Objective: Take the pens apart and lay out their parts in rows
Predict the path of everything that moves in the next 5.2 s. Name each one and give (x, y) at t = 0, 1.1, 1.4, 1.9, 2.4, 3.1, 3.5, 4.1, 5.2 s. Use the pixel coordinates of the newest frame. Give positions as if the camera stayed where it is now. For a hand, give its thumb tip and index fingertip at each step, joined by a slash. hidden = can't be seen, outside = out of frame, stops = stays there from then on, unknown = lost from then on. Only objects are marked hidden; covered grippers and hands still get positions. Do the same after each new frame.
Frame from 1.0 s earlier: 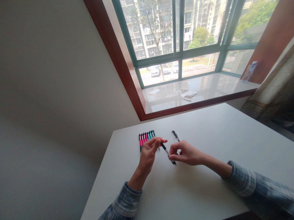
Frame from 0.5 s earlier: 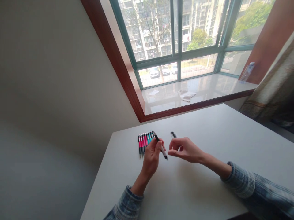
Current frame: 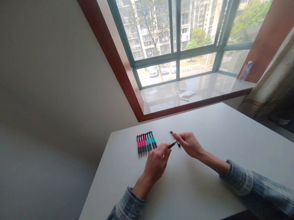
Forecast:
small silver pen tip cone: (176, 142) hidden hidden (172, 142) (173, 139) hidden hidden (180, 134) (178, 132)
left hand: (170, 149)/(173, 147) (171, 149)/(173, 159) (169, 147)/(171, 156) (168, 147)/(171, 156) (167, 148)/(171, 156) (167, 149)/(171, 156) (169, 153)/(173, 160) (169, 152)/(173, 158) (174, 154)/(170, 160)
right hand: (173, 135)/(185, 143) (172, 139)/(184, 146) (173, 139)/(179, 146) (172, 141)/(170, 138) (173, 141)/(170, 134) (178, 131)/(178, 126) (182, 132)/(179, 131) (181, 133)/(179, 132) (168, 144)/(182, 149)

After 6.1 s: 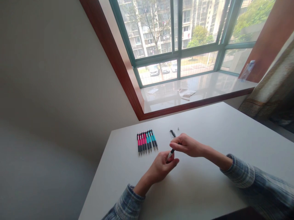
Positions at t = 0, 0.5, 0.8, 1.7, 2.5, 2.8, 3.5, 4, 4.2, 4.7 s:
white pen barrel with black clip: (170, 156) (171, 156) (169, 151) (169, 150) (168, 150) (169, 150) (168, 150) (170, 150) (170, 149) (162, 154)
black pen grip section: (173, 150) (174, 151) (172, 147) (172, 142) (171, 142) (171, 143) (171, 142) (176, 134) (178, 131) (181, 126)
thin pen ink refill: hidden hidden hidden hidden hidden hidden hidden (173, 144) (174, 143) (162, 148)
left hand: (181, 161)/(167, 163) (183, 162)/(169, 164) (173, 149)/(173, 154) (173, 150)/(173, 154) (172, 148)/(171, 155) (171, 147)/(170, 155) (170, 147)/(169, 156) (173, 148)/(172, 157) (172, 148)/(175, 154) (159, 145)/(162, 160)
right hand: (169, 148)/(181, 153) (171, 147)/(185, 148) (173, 144)/(179, 146) (174, 148)/(165, 133) (173, 143)/(167, 132) (172, 145)/(167, 134) (174, 141)/(168, 130) (177, 134)/(174, 123) (179, 129)/(176, 121) (181, 125)/(179, 121)

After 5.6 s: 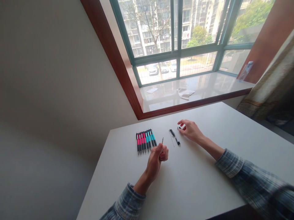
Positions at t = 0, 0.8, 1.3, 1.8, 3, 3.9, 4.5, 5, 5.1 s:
white pen barrel with black clip: (161, 150) (161, 150) (165, 147) (165, 147) (166, 146) (167, 146) (165, 146) hidden hidden
black pen grip section: (181, 128) (175, 127) stops
thin pen ink refill: (162, 144) (163, 141) (167, 143) (169, 142) (170, 141) (171, 141) (167, 142) (174, 129) (174, 128)
left hand: (161, 143)/(160, 158) (161, 142)/(160, 157) (166, 143)/(163, 158) (166, 144)/(162, 158) (167, 143)/(163, 157) (168, 143)/(163, 158) (165, 141)/(162, 157) (165, 142)/(164, 154) (165, 142)/(167, 151)
right hand: (180, 129)/(178, 126) (176, 128)/(174, 124) (171, 144)/(166, 133) (179, 125)/(180, 122) (178, 130)/(174, 130) (179, 129)/(176, 129) (168, 144)/(165, 143) (175, 125)/(175, 128) (176, 123)/(175, 127)

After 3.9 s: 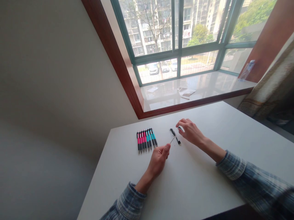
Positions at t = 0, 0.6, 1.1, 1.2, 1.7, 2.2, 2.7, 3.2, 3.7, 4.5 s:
thin pen ink refill: (172, 141) (168, 142) (175, 129) (175, 128) (171, 133) (169, 126) (168, 129) hidden hidden (176, 133)
left hand: (169, 143)/(164, 157) (166, 141)/(163, 157) (166, 142)/(166, 153) (166, 142)/(168, 151) (171, 145)/(173, 153) (165, 138)/(166, 147) (166, 142)/(167, 151) (167, 145)/(169, 155) (168, 146)/(168, 155) (162, 140)/(166, 152)
right hand: (180, 129)/(177, 129) (170, 144)/(166, 143) (177, 125)/(176, 128) (177, 124)/(176, 127) (172, 129)/(170, 128) (169, 141)/(162, 139) (171, 139)/(165, 139) (178, 140)/(176, 141) (180, 139)/(177, 141) (181, 138)/(180, 141)

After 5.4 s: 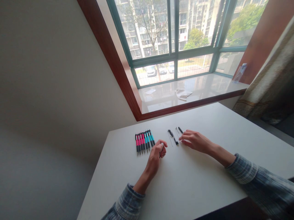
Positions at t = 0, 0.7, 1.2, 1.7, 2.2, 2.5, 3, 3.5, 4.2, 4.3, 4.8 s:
white pen barrel with black clip: (162, 147) (162, 147) (162, 147) (163, 146) (165, 140) (166, 141) (173, 138) (177, 136) (183, 133) (183, 133) (181, 137)
left hand: (162, 144)/(166, 149) (163, 145)/(164, 150) (164, 145)/(165, 150) (163, 144)/(167, 149) (163, 139)/(162, 137) (164, 139)/(160, 135) (167, 142)/(164, 140) (172, 146)/(170, 145) (167, 146)/(165, 146) stops
right hand: (183, 141)/(180, 143) (187, 133)/(180, 127) (187, 133)/(180, 129) (186, 133)/(180, 131) (176, 146)/(172, 141) (174, 146)/(174, 145) (179, 136)/(179, 132) (182, 131)/(181, 128) (187, 138)/(185, 140) (186, 135)/(184, 136) (183, 136)/(181, 136)

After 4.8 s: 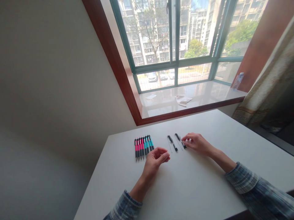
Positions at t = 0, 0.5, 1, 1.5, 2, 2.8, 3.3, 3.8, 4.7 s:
pink pen with black grip: (136, 149) (136, 149) (136, 149) (136, 149) (136, 149) (136, 149) (137, 149) (135, 151) (170, 151)
left hand: (169, 153)/(167, 154) (169, 153)/(167, 153) (174, 155)/(175, 156) (170, 154)/(170, 156) (170, 154)/(170, 158) (163, 150)/(164, 152) (136, 145)/(136, 145) (135, 146)/(135, 149) (166, 152)/(172, 152)
right hand: (185, 143)/(182, 143) (184, 144)/(182, 143) (175, 155)/(174, 154) (180, 137)/(180, 138) (183, 142)/(183, 143) (181, 141)/(181, 143) (182, 139)/(182, 141) (182, 137)/(182, 138) (176, 145)/(173, 150)

